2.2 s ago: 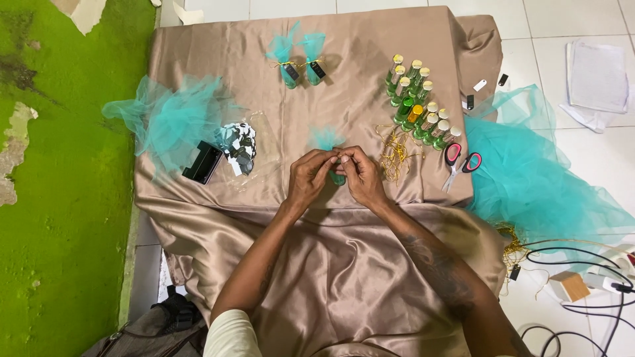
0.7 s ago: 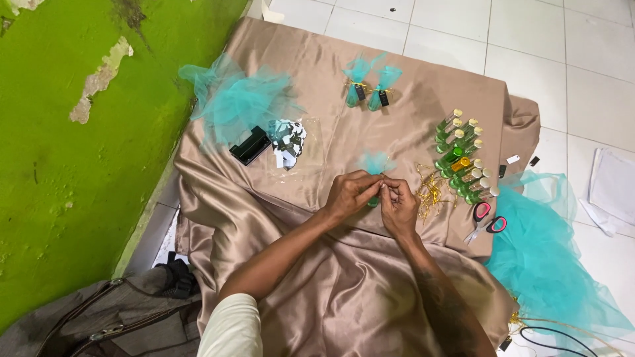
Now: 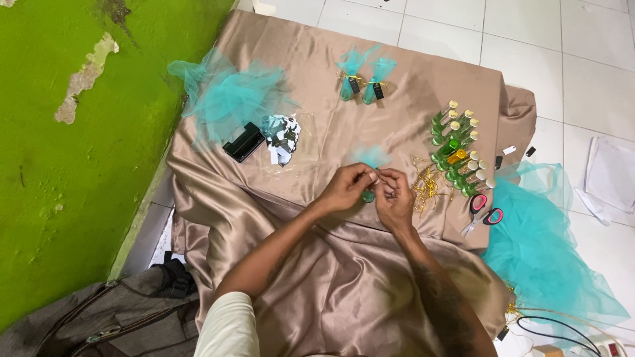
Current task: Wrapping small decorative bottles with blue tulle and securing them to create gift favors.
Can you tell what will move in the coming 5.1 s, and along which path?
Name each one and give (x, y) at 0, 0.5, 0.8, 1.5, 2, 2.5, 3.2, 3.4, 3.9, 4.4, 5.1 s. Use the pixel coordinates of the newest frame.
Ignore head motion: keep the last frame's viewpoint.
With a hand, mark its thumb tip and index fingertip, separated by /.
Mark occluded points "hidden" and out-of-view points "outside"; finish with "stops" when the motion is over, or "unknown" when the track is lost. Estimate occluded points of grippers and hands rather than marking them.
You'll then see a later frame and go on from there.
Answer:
left hand: (376, 176)/(380, 179) (377, 174)/(378, 176) (367, 171)/(368, 173) (357, 166)/(357, 170) (358, 165)/(362, 168) (352, 158)/(354, 163) (369, 173)/(369, 177) (366, 171)/(370, 176) (369, 160)/(369, 174) (359, 157)/(356, 173) (363, 169)/(357, 177)
right hand: (380, 180)/(383, 172) (383, 180)/(382, 181) (392, 176)/(387, 180) (398, 176)/(395, 180) (403, 176)/(400, 176) (394, 179)/(403, 169) (396, 171)/(389, 175) (397, 172)/(390, 174) (376, 175)/(390, 166) (385, 177)/(398, 174) (382, 188)/(387, 186)

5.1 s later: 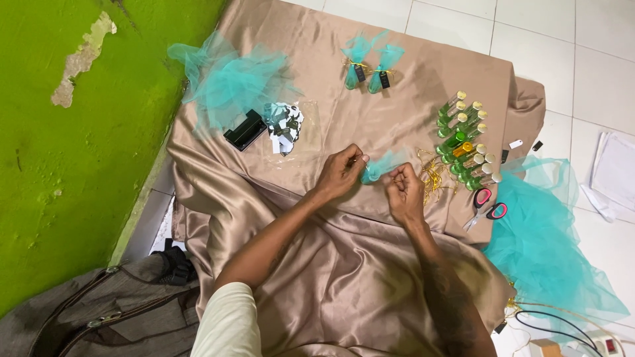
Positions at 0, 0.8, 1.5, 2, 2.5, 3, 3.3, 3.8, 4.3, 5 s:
gold string tie: hidden hidden hidden hidden hidden hidden hidden (364, 172) (368, 171) (378, 176)
left hand: (366, 159)/(360, 167) (369, 175)/(373, 157) (366, 190)/(375, 173) (376, 185)/(377, 181) (383, 194)/(382, 193) (390, 186)/(389, 190) (383, 178)/(386, 185) (369, 178)/(369, 171) (371, 183)/(374, 168) (384, 188)/(382, 183)
right hand: (385, 178)/(390, 177) (383, 177)/(383, 179) (373, 184)/(378, 171) (379, 181)/(383, 183) (379, 188)/(394, 194) (383, 179)/(391, 178) (381, 174)/(390, 175) (384, 176)/(387, 166) (375, 178)/(380, 171) (382, 175)/(386, 176)

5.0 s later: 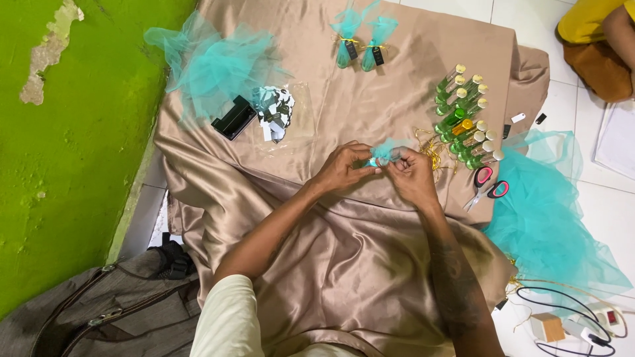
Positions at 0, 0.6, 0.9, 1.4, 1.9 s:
left hand: (381, 171)/(379, 166) (382, 175)/(373, 169) (384, 173)/(372, 169) (366, 161)/(369, 153) (369, 153)/(362, 157)
right hand: (378, 158)/(382, 159) (375, 156)/(383, 161) (375, 157)/(383, 164) (400, 166)/(397, 162) (393, 162)/(399, 167)

